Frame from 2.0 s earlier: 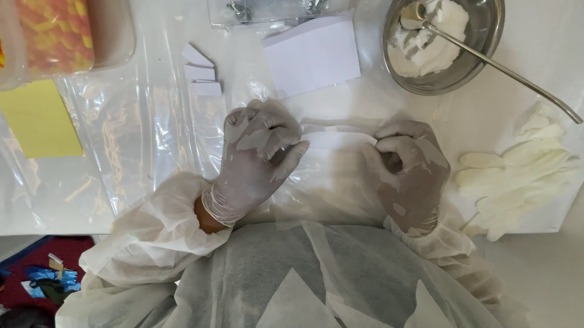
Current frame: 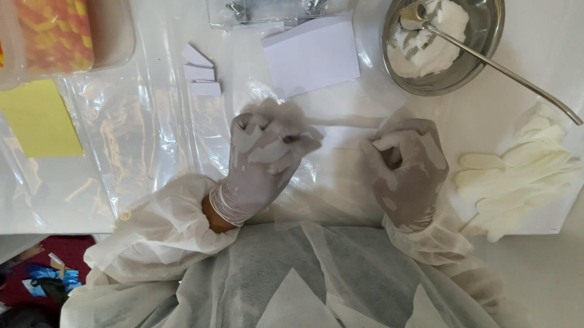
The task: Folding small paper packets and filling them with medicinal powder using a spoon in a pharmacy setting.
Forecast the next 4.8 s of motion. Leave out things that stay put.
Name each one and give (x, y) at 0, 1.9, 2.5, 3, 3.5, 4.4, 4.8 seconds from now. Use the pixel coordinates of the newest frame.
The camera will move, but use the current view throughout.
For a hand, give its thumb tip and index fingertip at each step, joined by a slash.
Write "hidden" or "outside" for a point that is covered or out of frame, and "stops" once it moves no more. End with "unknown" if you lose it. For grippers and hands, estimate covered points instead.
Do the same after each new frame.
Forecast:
white folded paper packet: (342, 136) (341, 141) (343, 137) (342, 142) (338, 145) (337, 151) (336, 152)
left hand: (264, 120)/(242, 154) (269, 110)/(251, 136) (276, 91)/(258, 117) (277, 104)/(257, 122) (277, 104)/(258, 124) (290, 107)/(254, 134) (276, 129)/(269, 132)
right hand: (370, 135)/(377, 153) (389, 145)/(384, 159) (365, 128)/(368, 121) (364, 133)/(362, 140) (361, 144)/(356, 150) (402, 149)/(424, 173) (373, 177)/(366, 193)

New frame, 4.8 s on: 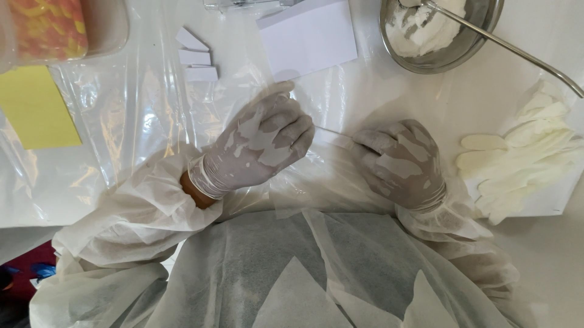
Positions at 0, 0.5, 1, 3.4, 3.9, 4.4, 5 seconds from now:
white folded paper packet: (334, 135) (336, 135) (336, 136) (332, 132) (336, 140) (335, 142) (335, 115)
left hand: (272, 112)/(265, 115) (283, 113)/(285, 94) (287, 101)/(257, 120) (290, 138)/(315, 122) (269, 89)/(261, 131) (317, 135)/(311, 135) (338, 109)/(355, 107)
right hand: (372, 160)/(365, 176) (366, 147)/(357, 141) (360, 142)/(359, 140) (353, 162)/(353, 134) (357, 147)/(368, 125) (352, 140)/(357, 143) (330, 110)/(336, 133)

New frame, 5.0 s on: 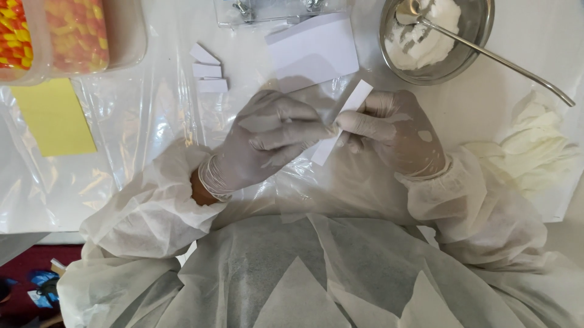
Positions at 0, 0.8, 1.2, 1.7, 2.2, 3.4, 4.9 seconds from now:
white folded paper packet: (341, 123) (344, 118) (341, 119) (342, 118) (342, 118) (340, 122) (328, 138)
left hand: (344, 117)/(360, 115) (328, 133)/(324, 132) (326, 129)/(320, 127) (325, 130)/(322, 128) (326, 134)/(321, 137) (328, 140)/(320, 148) (318, 131)/(317, 142)
right hand: (337, 118)/(343, 140) (339, 118)/(333, 127) (335, 119)/(340, 137) (331, 125)/(339, 138) (333, 120)/(341, 139) (333, 120)/(344, 142) (339, 137)/(324, 125)

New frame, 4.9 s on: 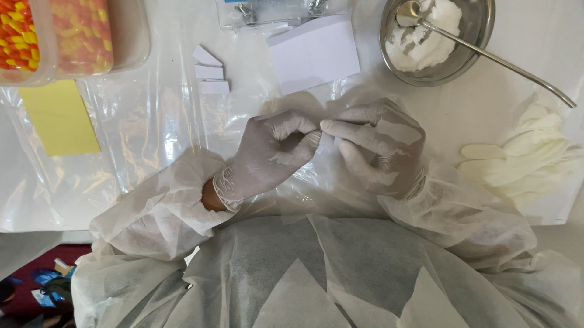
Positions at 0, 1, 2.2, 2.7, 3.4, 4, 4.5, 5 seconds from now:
white folded paper packet: (328, 138) (330, 131) (326, 126) (324, 123) (326, 119) (324, 123) (323, 122) (321, 126)
left hand: (318, 131)/(317, 142) (323, 136)/(324, 138) (324, 139)/(326, 109) (322, 135)/(325, 101) (315, 122)/(319, 109) (316, 122)/(319, 115) (316, 124)/(321, 113) (323, 139)/(324, 119)
right hand: (339, 137)/(324, 125) (328, 130)/(323, 117) (325, 125)/(327, 115) (334, 125)/(334, 110) (339, 119)/(342, 118) (336, 123)/(335, 123) (329, 126)/(331, 117) (338, 118)/(325, 120)

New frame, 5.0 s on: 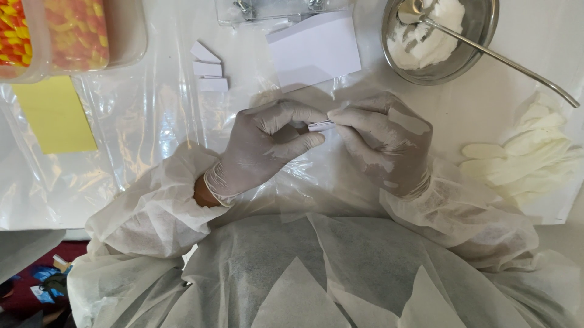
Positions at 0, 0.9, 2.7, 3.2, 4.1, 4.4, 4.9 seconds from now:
white folded paper packet: (322, 126) (321, 125) (329, 134) (326, 141) (221, 105) (212, 96) (209, 97)
left hand: (324, 138)/(326, 118) (320, 134)/(321, 112) (318, 143)/(322, 132) (322, 139)/(325, 135) (215, 104)/(211, 105) (200, 92)/(201, 94) (226, 88)/(214, 89)
right hand: (340, 117)/(327, 119) (341, 122)/(337, 127) (380, 130)/(392, 142) (357, 155)/(349, 150) (326, 121)/(318, 122) (328, 123)/(318, 123) (328, 118)/(325, 116)

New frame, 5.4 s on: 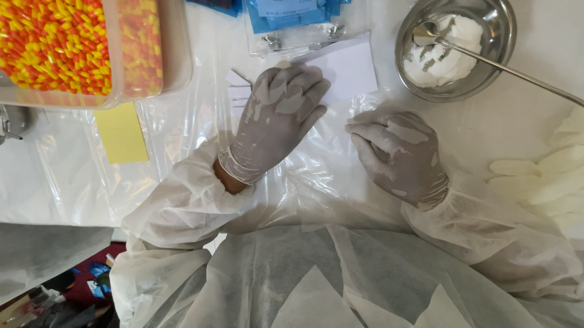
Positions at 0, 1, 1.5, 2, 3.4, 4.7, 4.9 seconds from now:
stack of white paper sheets: (335, 70) (329, 78) (321, 82) stops
left hand: (323, 104)/(325, 83) (315, 98)/(316, 82) (295, 84)/(300, 90) (303, 98)/(300, 89) (310, 92)/(309, 88) (318, 99)/(315, 84) (316, 94)/(309, 78)
right hand: (356, 124)/(350, 128) (379, 115)/(381, 116) (333, 96)/(325, 90) (327, 96)/(323, 92) (322, 106)/(317, 94) (310, 103)/(319, 92) (326, 92)/(328, 98)

